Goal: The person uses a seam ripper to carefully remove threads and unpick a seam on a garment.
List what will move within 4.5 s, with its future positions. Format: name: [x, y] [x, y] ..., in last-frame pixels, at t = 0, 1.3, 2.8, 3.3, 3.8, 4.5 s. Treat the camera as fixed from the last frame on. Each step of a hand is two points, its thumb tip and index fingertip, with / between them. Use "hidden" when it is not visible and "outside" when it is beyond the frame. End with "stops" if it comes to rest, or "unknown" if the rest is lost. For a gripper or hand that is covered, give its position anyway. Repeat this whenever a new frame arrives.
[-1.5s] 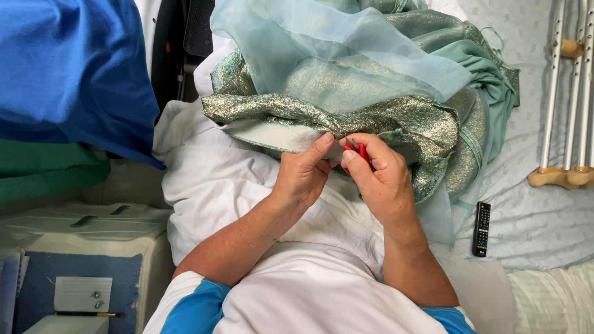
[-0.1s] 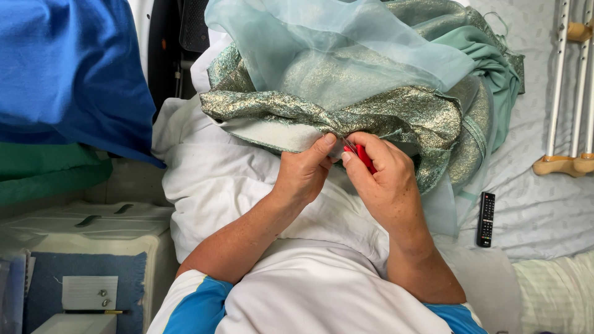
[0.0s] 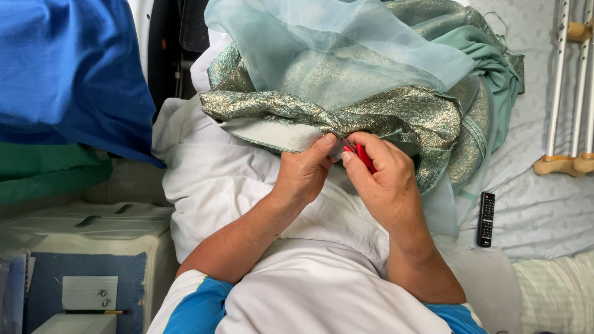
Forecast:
left hand: [332, 137]/[330, 126] [334, 134]/[331, 123] [332, 136]/[329, 126] [339, 142]/[335, 126] [346, 135]/[340, 127] [339, 142]/[334, 126]
right hand: [346, 156]/[345, 146] [346, 155]/[343, 146] [348, 149]/[353, 136] [348, 157]/[347, 144] [352, 157]/[349, 147] [349, 159]/[349, 148]

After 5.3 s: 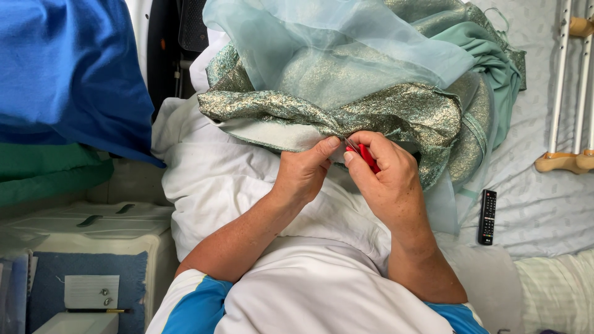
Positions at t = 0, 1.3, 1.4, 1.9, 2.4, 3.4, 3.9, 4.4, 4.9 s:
small red-handled scissors: [363, 153] [362, 155] [363, 155] [363, 155] [363, 155] [360, 162] [363, 157] [368, 158] [379, 161]
left hand: [335, 143]/[330, 125] [336, 141]/[330, 122] [336, 141]/[330, 121] [340, 140]/[332, 126] [343, 141]/[335, 131] [340, 144]/[334, 129] [336, 147]/[332, 133] [345, 145]/[336, 123] [346, 152]/[338, 131]
right hand: [347, 157]/[346, 147] [347, 156]/[346, 147] [348, 156]/[347, 147] [348, 154]/[348, 146] [348, 155]/[349, 149] [353, 154]/[356, 143] [350, 154]/[349, 144] [353, 157]/[351, 148] [359, 152]/[362, 140]

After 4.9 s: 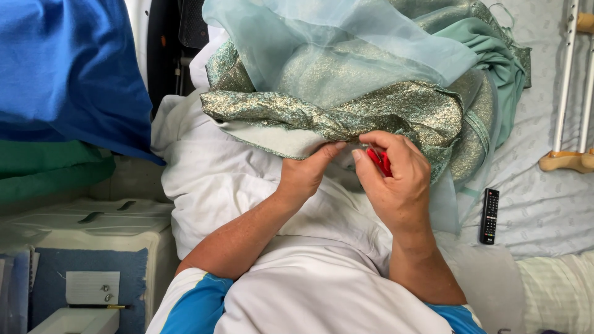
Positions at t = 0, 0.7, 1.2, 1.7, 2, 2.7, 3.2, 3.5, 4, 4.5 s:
green and gold shimmery dress with sheer overlay: [368, 96] [360, 99] [373, 100] [368, 100] [357, 96] [369, 96] [383, 101] [395, 126] [366, 106] [357, 106]
small red-handled scissors: [378, 161] [376, 154] [491, 221] [458, 203] [365, 136] [385, 146] [403, 154] [487, 75] [393, 138] [388, 143]
left hand: [346, 151]/[338, 130] [338, 145]/[335, 129] [324, 133]/[320, 117] [325, 133]/[332, 136] [337, 139]/[335, 133] [311, 125]/[301, 116] [320, 129]/[309, 109] [328, 82]/[356, 45] [297, 149]/[293, 137] [322, 151]/[315, 135]
right hand: [358, 151]/[361, 139] [362, 139]/[363, 137] [493, 201]/[491, 197] [439, 196]/[442, 184] [355, 128]/[350, 120] [372, 142]/[361, 139] [371, 146]/[373, 116] [445, 55]/[441, 83] [369, 144]/[361, 137] [361, 139]/[362, 137]

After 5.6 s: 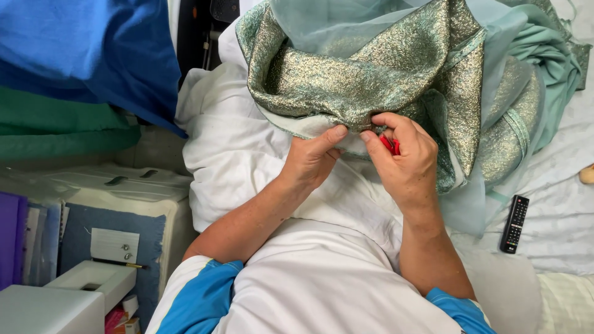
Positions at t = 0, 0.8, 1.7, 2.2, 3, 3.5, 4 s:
small red-handled scissors: [389, 144] [397, 143] [415, 145] [408, 150] [378, 143] stops
right hand: [363, 132]/[373, 121] [371, 132]/[382, 120] [405, 126]/[397, 124] [403, 133]/[397, 131] [365, 146]/[365, 136] [363, 140]/[364, 138] [361, 138]/[365, 130]

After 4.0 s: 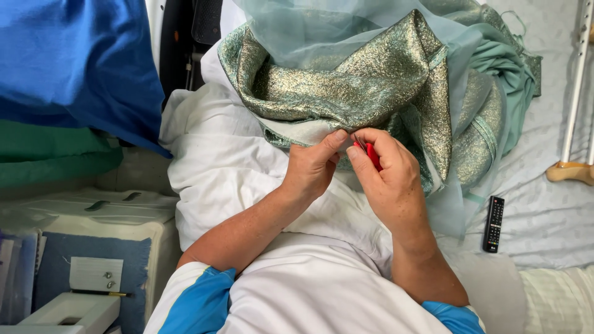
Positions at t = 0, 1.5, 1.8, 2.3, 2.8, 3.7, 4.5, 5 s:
left hand: [341, 133]/[338, 129] [349, 131]/[346, 127] [350, 131]/[347, 127] [347, 135]/[345, 125] [345, 139]/[341, 125] [349, 143]/[343, 124] [343, 137]/[339, 128] [343, 136]/[340, 127]
right hand: [351, 151]/[354, 143] [352, 147]/[353, 145] [353, 146]/[351, 145] [352, 146]/[352, 147] [361, 148]/[347, 155] [360, 145]/[348, 151] [357, 155]/[350, 146] [355, 152]/[349, 143]

